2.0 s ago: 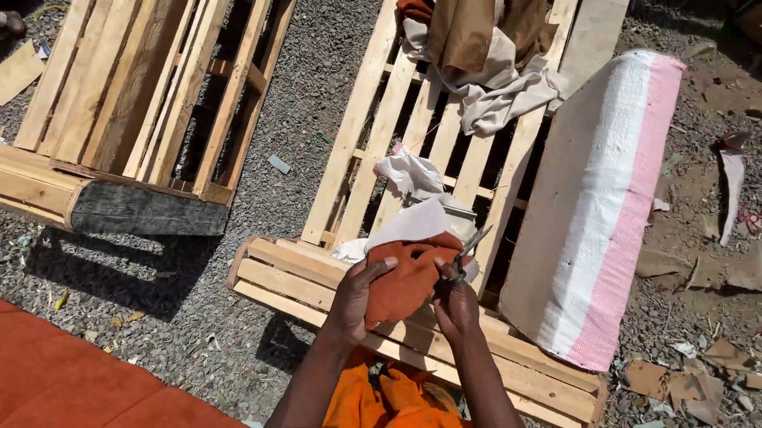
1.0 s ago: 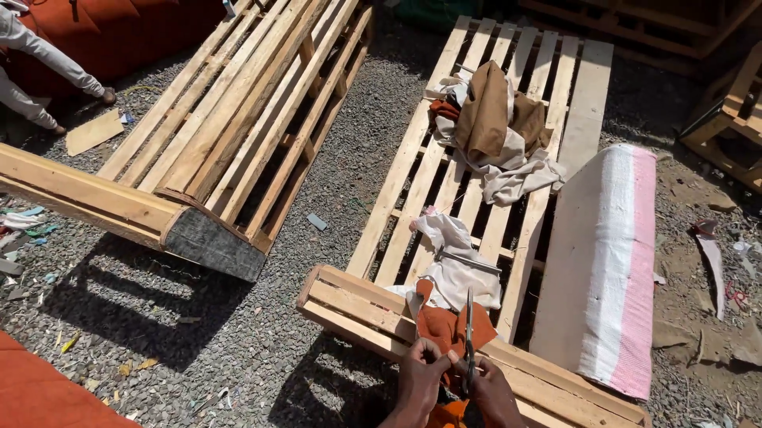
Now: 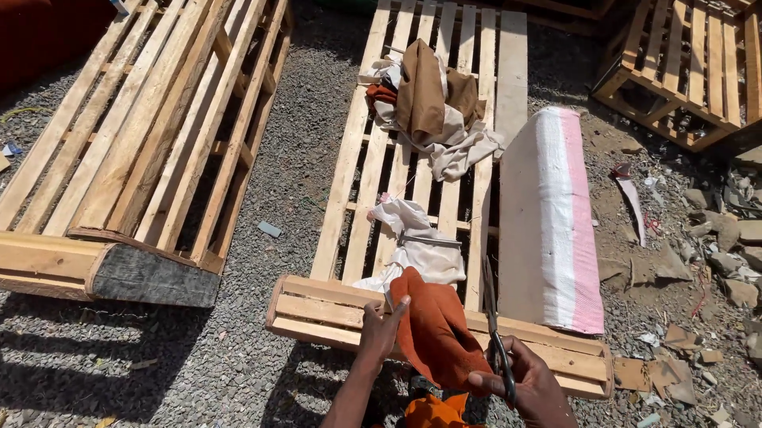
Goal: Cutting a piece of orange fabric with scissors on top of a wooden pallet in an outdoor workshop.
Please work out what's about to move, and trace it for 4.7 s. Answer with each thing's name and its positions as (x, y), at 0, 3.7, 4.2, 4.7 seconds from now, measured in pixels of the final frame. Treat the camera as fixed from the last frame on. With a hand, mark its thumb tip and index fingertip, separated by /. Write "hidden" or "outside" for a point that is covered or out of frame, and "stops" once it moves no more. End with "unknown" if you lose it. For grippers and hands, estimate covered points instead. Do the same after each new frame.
orange fabric piece: (436, 329) hidden hidden (393, 312)

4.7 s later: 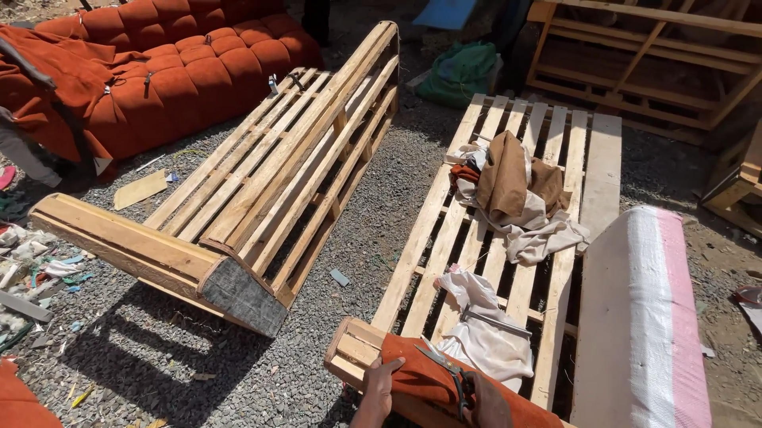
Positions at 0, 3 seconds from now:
orange fabric piece: (448, 383) (474, 403)
left hand: (406, 352)/(382, 355) (423, 426)/outside

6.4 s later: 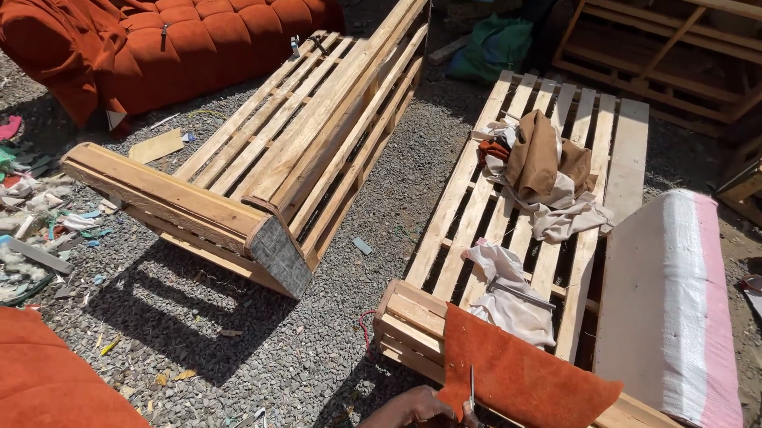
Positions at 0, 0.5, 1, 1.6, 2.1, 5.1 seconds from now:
left hand: (459, 413)/(456, 416) (473, 385)/(462, 393) (468, 394)/(445, 390) (447, 405)/(454, 405) (450, 424)/outside unknown

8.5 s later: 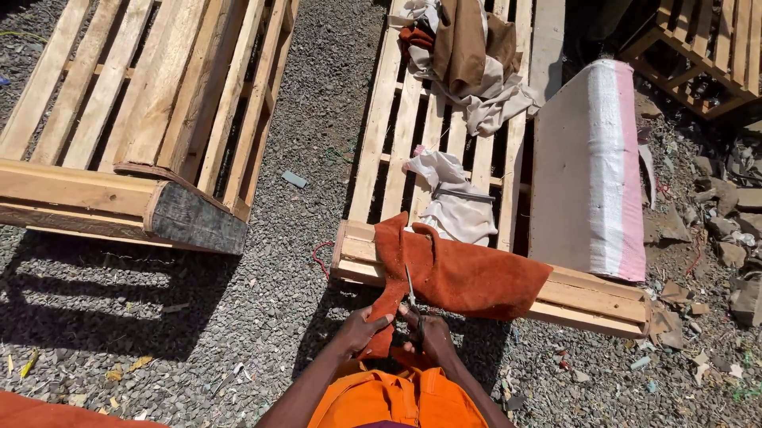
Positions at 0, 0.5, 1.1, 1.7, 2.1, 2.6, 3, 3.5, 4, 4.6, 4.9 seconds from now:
orange fabric piece: (455, 273) (451, 272) (443, 271) (439, 271) (437, 271) (438, 268) (438, 268) (443, 268) (441, 269) (457, 268) (441, 263)
black-handled scissors: (412, 298) (414, 301) (409, 309) (403, 307) (398, 301) (402, 296) (402, 295) (407, 288) (396, 290) (411, 293) (407, 288)
left hand: (393, 314)/(373, 304) (394, 248)/(378, 249) (391, 273)/(366, 270) (383, 280)/(360, 276) (388, 286)/(379, 299) (388, 288)/(377, 295) (386, 290)/(382, 298) (386, 295)/(377, 304) (384, 310)/(377, 312) (385, 236)/(381, 242) (371, 245)/(353, 248)
right hand: (399, 307)/(412, 335) (398, 312)/(415, 332) (395, 321)/(417, 339) (393, 312)/(395, 335) (392, 299)/(379, 321) (390, 296)/(395, 336) (387, 294)/(397, 329) (391, 290)/(409, 319) (388, 296)/(387, 311) (402, 297)/(412, 321) (399, 301)/(412, 322)

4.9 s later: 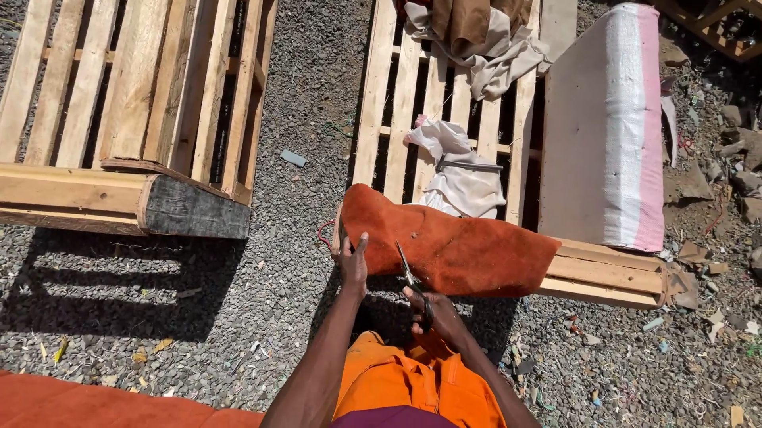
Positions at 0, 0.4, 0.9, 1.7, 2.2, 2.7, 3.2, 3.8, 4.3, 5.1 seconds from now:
orange fabric piece: (446, 247) (443, 250) (444, 252) (442, 254) (448, 256) (448, 255) (443, 251) (428, 260) (428, 255) (428, 252)
black-handled scissors: (411, 278) (404, 277) (393, 278) (386, 271) (385, 264) (374, 255) (363, 250) (348, 255) (339, 245) (325, 232)
left hand: (372, 233)/(355, 235) (386, 266)/(383, 266) (380, 264)/(376, 274) (379, 280)/(373, 278) (377, 283)/(367, 275) (354, 281)/(345, 275) (355, 295)/(335, 292) (333, 302)/(330, 295) (330, 308)/(319, 300) (323, 328)/(298, 328)
right hand: (403, 292)/(417, 312) (398, 291)/(415, 315) (385, 292)/(404, 315) (390, 280)/(399, 294) (382, 282)/(393, 295) (368, 266)/(387, 285) (356, 261)/(379, 280) (334, 260)/(335, 259) (324, 254)/(350, 276) (321, 242)/(310, 230)

